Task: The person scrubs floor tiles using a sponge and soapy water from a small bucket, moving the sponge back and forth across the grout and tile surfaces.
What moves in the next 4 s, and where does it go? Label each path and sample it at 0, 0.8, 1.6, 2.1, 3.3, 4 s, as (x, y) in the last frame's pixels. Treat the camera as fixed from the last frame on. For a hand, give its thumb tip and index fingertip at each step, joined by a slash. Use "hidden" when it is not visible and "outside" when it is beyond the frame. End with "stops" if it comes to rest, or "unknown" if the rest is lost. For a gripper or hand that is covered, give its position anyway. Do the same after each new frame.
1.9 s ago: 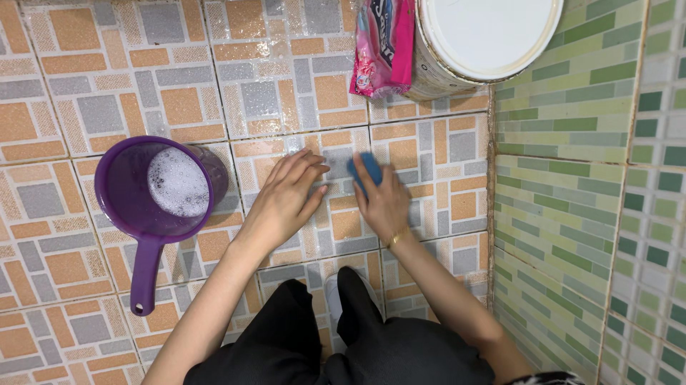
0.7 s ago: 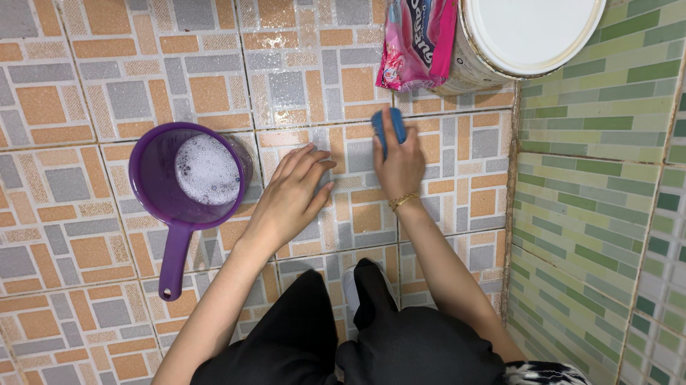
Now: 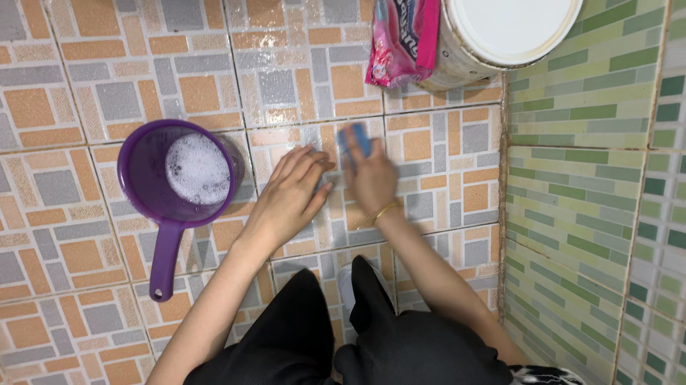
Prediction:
blue scrubbing sponge: (354, 142) (371, 142) (364, 169) (383, 174) (364, 196) (402, 171)
left hand: (330, 187)/(328, 166) (334, 192)/(333, 168) (340, 196)/(340, 174) (346, 198)/(343, 174) (341, 196)/(342, 172) (347, 200)/(348, 176)
right hand: (343, 160)/(343, 126) (362, 155)/(363, 126) (353, 186)/(353, 157) (370, 189)/(374, 161) (358, 209)/(353, 184) (389, 185)/(394, 158)

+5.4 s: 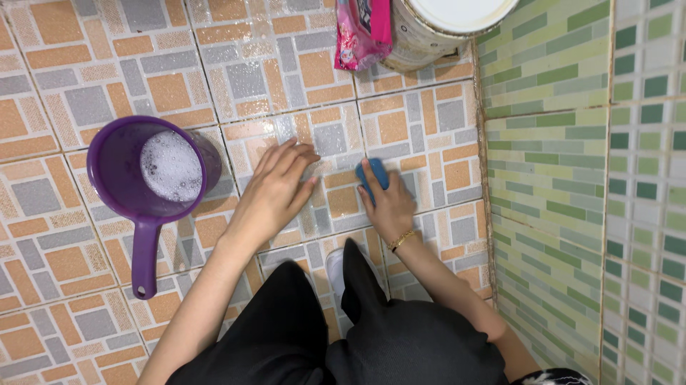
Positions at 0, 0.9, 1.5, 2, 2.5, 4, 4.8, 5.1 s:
blue scrubbing sponge: (372, 176) (356, 106) (311, 107) (299, 118) (301, 129) (291, 172) (312, 136) (316, 178)
left hand: (316, 182)/(315, 159) (303, 170)/(300, 148) (276, 169)/(273, 149) (257, 165)/(250, 141) (254, 164)/(250, 147) (252, 162)/(248, 148) (261, 185)/(259, 169) (265, 188)/(262, 172)
right hand: (361, 188)/(365, 160) (344, 120)/(348, 86) (304, 126)/(298, 92) (293, 135)/(283, 104) (295, 144)/(284, 113) (293, 184)/(272, 160) (306, 152)/(294, 122) (314, 193)/(298, 172)

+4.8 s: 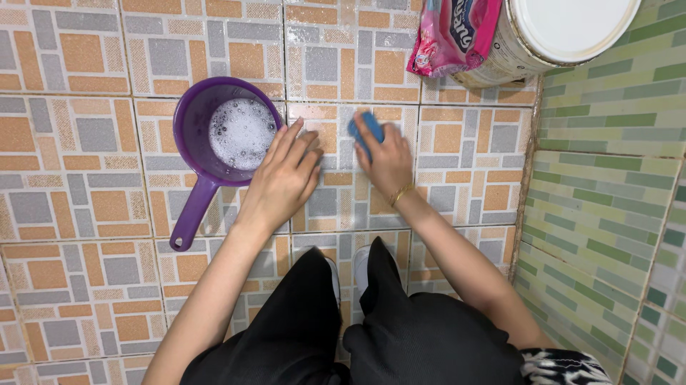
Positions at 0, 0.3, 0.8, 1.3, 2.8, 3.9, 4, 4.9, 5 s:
blue scrubbing sponge: (366, 130) (359, 172) (369, 171) (379, 167) (341, 128) (320, 122) (303, 129) (305, 133) (305, 144)
left hand: (318, 168)/(319, 152) (322, 172)/(322, 155) (333, 176)/(334, 155) (349, 175)/(348, 158) (303, 150)/(298, 111) (283, 145)/(282, 106) (284, 143)/(283, 107) (278, 139)/(275, 102) (278, 139)/(275, 101)
right hand: (355, 144)/(354, 113) (352, 186)/(345, 162) (361, 185)/(357, 161) (370, 182)/(372, 153) (331, 142)/(330, 112) (314, 140)/(305, 111) (297, 147)/(288, 117) (300, 151)/(288, 119) (302, 161)/(286, 133)

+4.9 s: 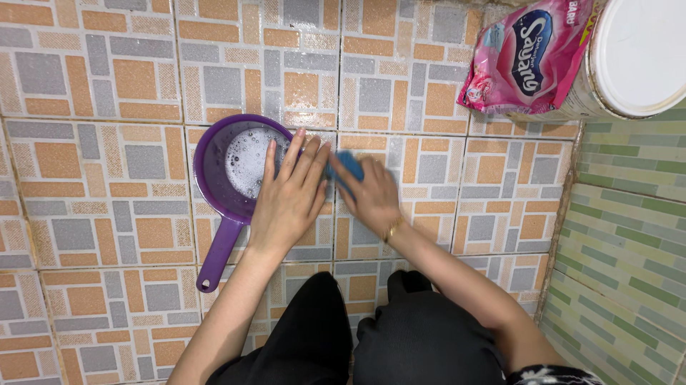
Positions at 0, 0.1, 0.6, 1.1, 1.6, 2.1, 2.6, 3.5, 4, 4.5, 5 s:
blue scrubbing sponge: (345, 168) (345, 180) (343, 179) (385, 158) (365, 157) (362, 146) (350, 146) (365, 174) (373, 181) (353, 194) (369, 183)
left hand: (326, 181)/(325, 145) (325, 182)/(324, 144) (324, 183)/(323, 145) (325, 181)/(324, 144) (328, 182)/(325, 145) (326, 181)/(324, 145) (327, 181)/(324, 144) (328, 182)/(327, 146) (325, 180)/(324, 145) (331, 182)/(331, 153) (359, 194)/(360, 171)
right hand: (338, 184)/(330, 156) (341, 195)/(329, 170) (337, 194)/(326, 169) (375, 174)/(376, 144) (353, 172)/(351, 144) (349, 159)/(345, 132) (339, 161)/(333, 132) (356, 191)/(349, 166) (365, 198)/(361, 172) (346, 210)/(338, 187) (358, 200)/(356, 176)

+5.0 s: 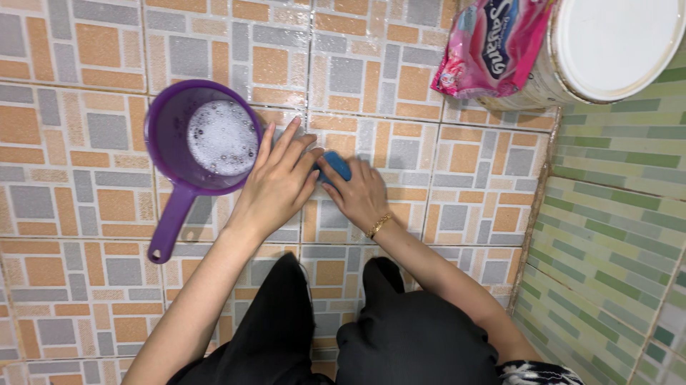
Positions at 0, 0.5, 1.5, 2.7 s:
blue scrubbing sponge: (333, 168) (371, 164) (365, 154) (314, 202)
left hand: (315, 175)/(318, 152) (348, 175)/(350, 156) (334, 180)/(332, 161) (289, 223)/(285, 200)
right hand: (324, 185)/(319, 160) (358, 179)/(359, 150) (353, 170)/(352, 140) (311, 220)/(296, 202)

